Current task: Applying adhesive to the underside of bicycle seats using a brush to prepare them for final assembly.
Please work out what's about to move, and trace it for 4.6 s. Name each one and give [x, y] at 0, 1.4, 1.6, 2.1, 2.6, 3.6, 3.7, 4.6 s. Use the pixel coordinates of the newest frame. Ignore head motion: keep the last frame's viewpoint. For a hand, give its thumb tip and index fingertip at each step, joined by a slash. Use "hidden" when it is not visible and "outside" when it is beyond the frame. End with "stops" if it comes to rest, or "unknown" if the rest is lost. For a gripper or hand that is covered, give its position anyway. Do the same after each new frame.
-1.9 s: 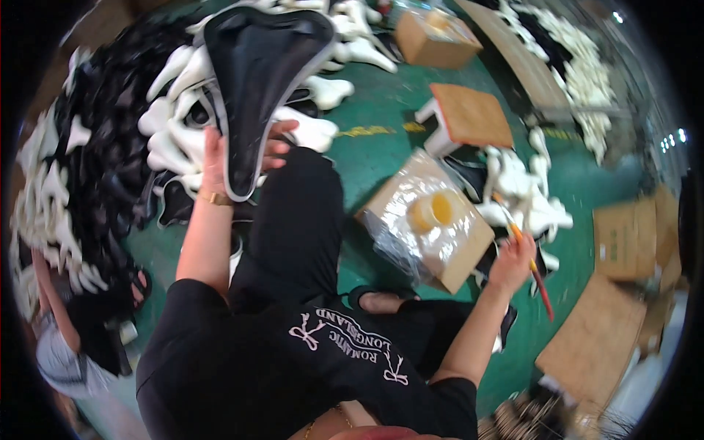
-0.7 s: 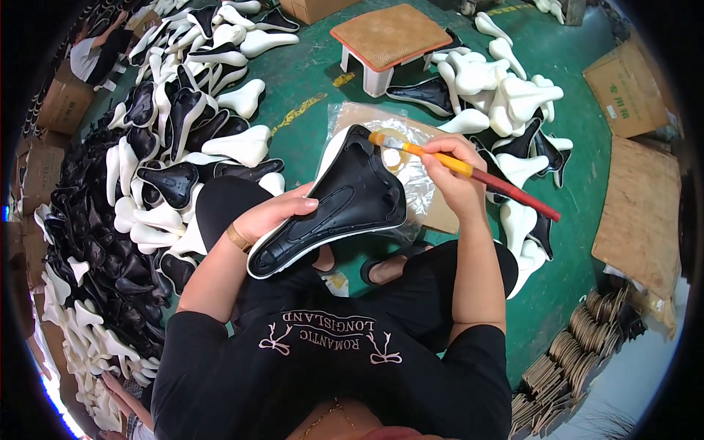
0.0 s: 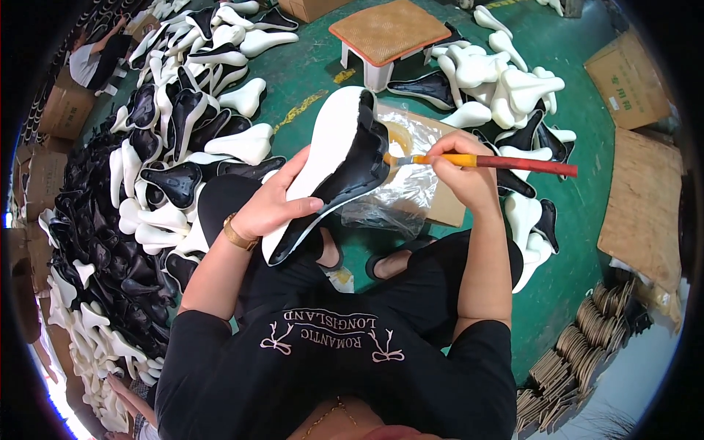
paintbrush with red and yellow handle: [480, 161] [452, 150] [482, 148] [446, 184] [434, 211] [412, 202] [412, 203] [487, 160]
white foam bicycle seat with black underside: [330, 165] [325, 132] [333, 133] [353, 125] [354, 116] [248, 146] [251, 150] [304, 197]
left hand: [320, 206]/[318, 146] [323, 153]/[324, 140] [337, 159]/[329, 130] [339, 130]/[347, 112] [340, 112]/[355, 107] [297, 153]/[295, 127] [297, 157]/[296, 130] [339, 170]/[352, 139]
right hand: [436, 166]/[435, 162] [420, 147]/[422, 142] [438, 139]/[439, 136] [403, 175]/[403, 169] [386, 208]/[384, 202] [399, 192]/[394, 186] [397, 193]/[393, 187] [450, 147]/[450, 139]

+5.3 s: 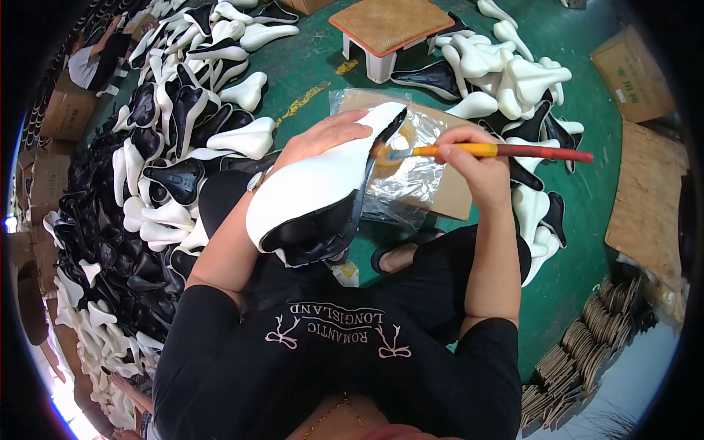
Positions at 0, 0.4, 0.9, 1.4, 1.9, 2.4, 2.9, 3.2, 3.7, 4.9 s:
paintbrush with red and yellow handle: [486, 150] [497, 147] [487, 137] [476, 167] [451, 179] [501, 158] [459, 161] [517, 167] [603, 209] [560, 122]
white foam bicycle seat with black underside: [321, 189] [321, 180] [326, 170] [333, 158] [317, 138] [300, 120] [356, 115] [348, 113] [459, 55] hidden
left hand: [352, 172]/[368, 133] [350, 151]/[362, 117] [349, 140]/[356, 109] [355, 129]/[367, 100] [330, 97]/[323, 68] [292, 94]/[289, 72] [311, 123]/[316, 91] [303, 126]/[307, 95] [435, 108]/[437, 62] [242, 261]/[225, 260]
right hand: [445, 146]/[443, 142] [448, 141]/[447, 135] [447, 133]/[447, 129] [428, 177]/[428, 171] [404, 194]/[405, 187] [467, 146]/[469, 140] [431, 147]/[433, 135] [478, 150]/[483, 144] [609, 192]/[610, 189] [553, 107]/[552, 98]

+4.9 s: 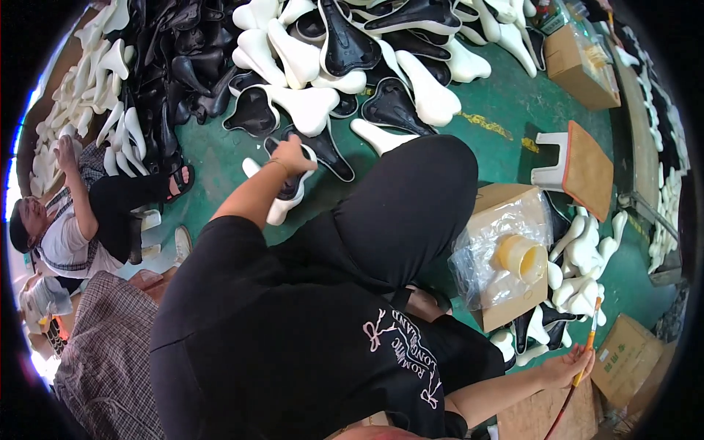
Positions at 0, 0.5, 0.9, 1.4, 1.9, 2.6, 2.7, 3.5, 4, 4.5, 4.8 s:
paintbrush with red and yellow handle: [581, 365] [568, 376] [555, 354] [544, 306] [553, 337] [549, 343] [551, 341] [559, 331] [537, 339] [534, 344] [543, 337]
white foam bicycle seat with black underside: [286, 185] [310, 202] [346, 207] [427, 159] [492, 273] [510, 267] [510, 263] [525, 238] [544, 256] [550, 251] [548, 236]
left hand: [313, 167]/[296, 145] [347, 165]/[345, 148] [352, 207]/[399, 176] [406, 170]/[412, 138] [488, 279]/[502, 245] [494, 279]/[517, 238] [487, 275]/[523, 232] [486, 257]/[523, 220] [527, 281]/[544, 239] [551, 254]/[553, 237] [544, 245]/[548, 227]
right hand: [587, 358]/[591, 353] [578, 367]/[579, 362] [557, 329]/[559, 325] [539, 284]/[542, 282] [554, 314]/[557, 310] [542, 318]/[545, 316] [541, 316]/[543, 315] [554, 305]/[554, 303] [528, 310]/[532, 310] [520, 319]/[525, 319] [538, 311]/[543, 311]

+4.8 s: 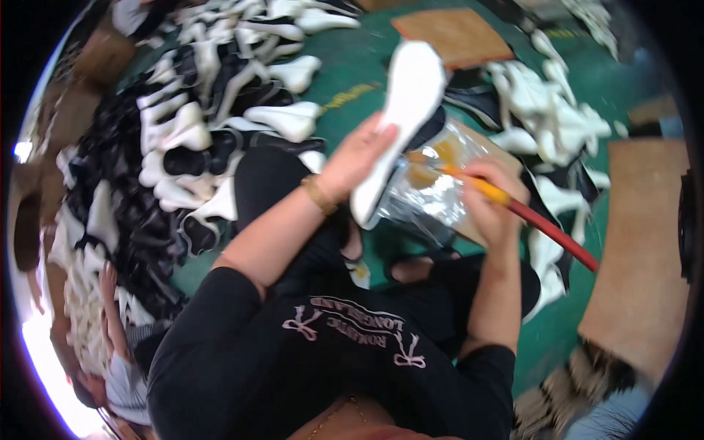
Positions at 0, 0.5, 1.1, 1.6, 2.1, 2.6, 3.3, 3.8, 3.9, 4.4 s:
paintbrush with red and yellow handle: [504, 199] [498, 166] [526, 195] [532, 179] [506, 171] [529, 183] [513, 195] [504, 231] [487, 213] [535, 197]
white foam bicycle seat with black underside: [404, 119] [315, 109] [345, 119] [363, 197] [375, 185] [380, 188] [376, 143] [372, 131] [364, 130] [381, 102]
left hand: [398, 129]/[404, 112] [364, 155]/[371, 156] [400, 166]/[392, 153] [397, 176]/[413, 151] [407, 164]/[421, 139] [412, 165]/[425, 142] [397, 107]/[408, 86] [379, 84]/[379, 70] [373, 81]/[372, 71] [361, 97]/[357, 66]
right hand: [467, 183]/[469, 177] [467, 160]/[470, 157] [486, 171]/[490, 165] [492, 160]/[490, 161] [470, 162]/[472, 160] [489, 168]/[490, 165] [492, 188]/[491, 184] [451, 220]/[455, 214] [448, 214]/[451, 208] [499, 173]/[502, 168]

